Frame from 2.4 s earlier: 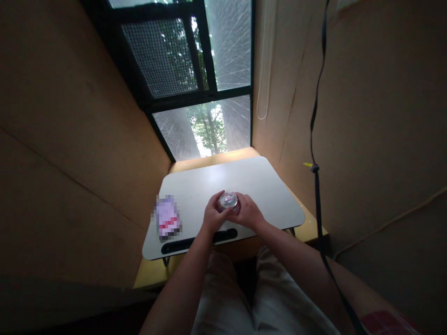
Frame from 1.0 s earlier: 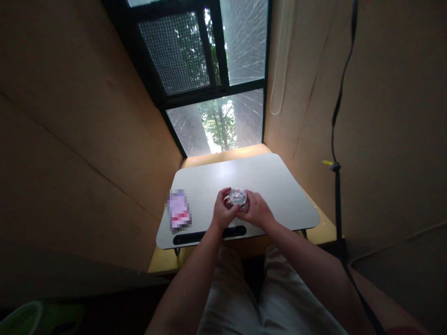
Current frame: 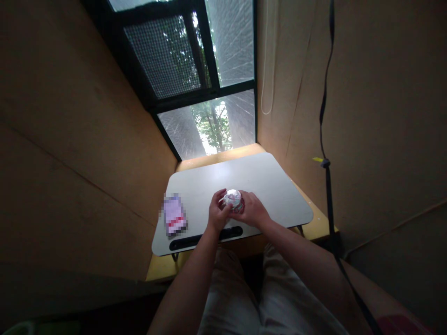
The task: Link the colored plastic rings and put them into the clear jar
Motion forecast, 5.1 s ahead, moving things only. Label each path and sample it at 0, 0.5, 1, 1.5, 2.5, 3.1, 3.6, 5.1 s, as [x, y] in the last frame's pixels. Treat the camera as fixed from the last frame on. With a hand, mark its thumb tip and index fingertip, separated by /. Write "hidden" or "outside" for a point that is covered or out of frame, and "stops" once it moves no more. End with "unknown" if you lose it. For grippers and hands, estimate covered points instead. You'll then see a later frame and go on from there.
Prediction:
clear jar of colored rings: [235, 202] [235, 202] [236, 202] [236, 201] [235, 202] [237, 202] [239, 204] [237, 218]
clear jar lid: [233, 197] [233, 197] [234, 196] [234, 196] [232, 197] [231, 197] [230, 199] [221, 212]
left hand: [231, 204]/[226, 192] [227, 200]/[227, 192] [229, 199]/[228, 193] [235, 204]/[228, 191] [235, 204]/[226, 192] [228, 199]/[227, 192] [231, 204]/[227, 195] [230, 217]/[225, 206]
right hand: [230, 215]/[236, 194] [231, 215]/[236, 192] [231, 214]/[238, 194] [233, 211]/[238, 190] [235, 212]/[238, 191] [233, 214]/[240, 188] [234, 217]/[238, 193] [250, 232]/[243, 200]

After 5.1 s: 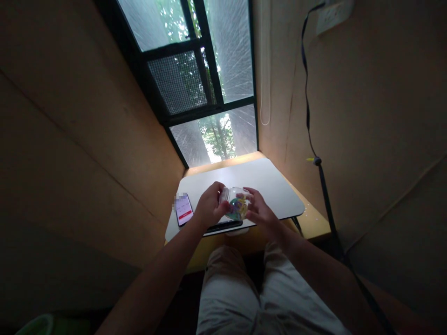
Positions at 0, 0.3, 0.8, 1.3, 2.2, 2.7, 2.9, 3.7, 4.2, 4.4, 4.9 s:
clear jar of colored rings: [237, 204] [241, 204] [241, 210] [241, 218] [241, 222] [241, 221] [246, 221] [246, 213] [248, 223] stops
clear jar lid: [224, 199] [230, 196] [230, 202] [226, 211] [228, 205] [223, 213] [228, 219] [231, 214] [230, 218] [229, 221] [231, 216]
left hand: [231, 201]/[228, 196] [232, 191]/[230, 199] [236, 204]/[231, 201] [234, 225]/[234, 200] [217, 222]/[235, 193] [211, 187]/[242, 181] [224, 185]/[247, 181] [229, 195]/[242, 176] [234, 242]/[241, 208] [233, 242]/[239, 211] [239, 237]/[240, 204]
right hand: [246, 211]/[242, 192] [237, 223]/[250, 186] [247, 216]/[243, 200] unknown

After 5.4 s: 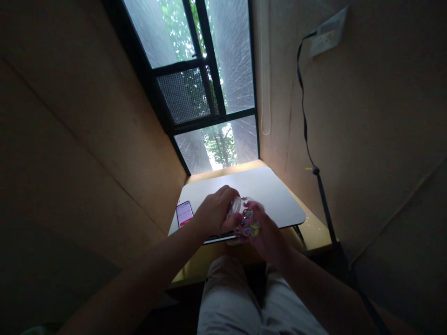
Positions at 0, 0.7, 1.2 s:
clear jar of colored rings: [247, 220] [242, 202] [240, 204]
left hand: [242, 214]/[239, 202] [247, 197]/[235, 191] unknown
right hand: [252, 205]/[245, 205] [230, 217]/[246, 187] [231, 211]/[245, 188]

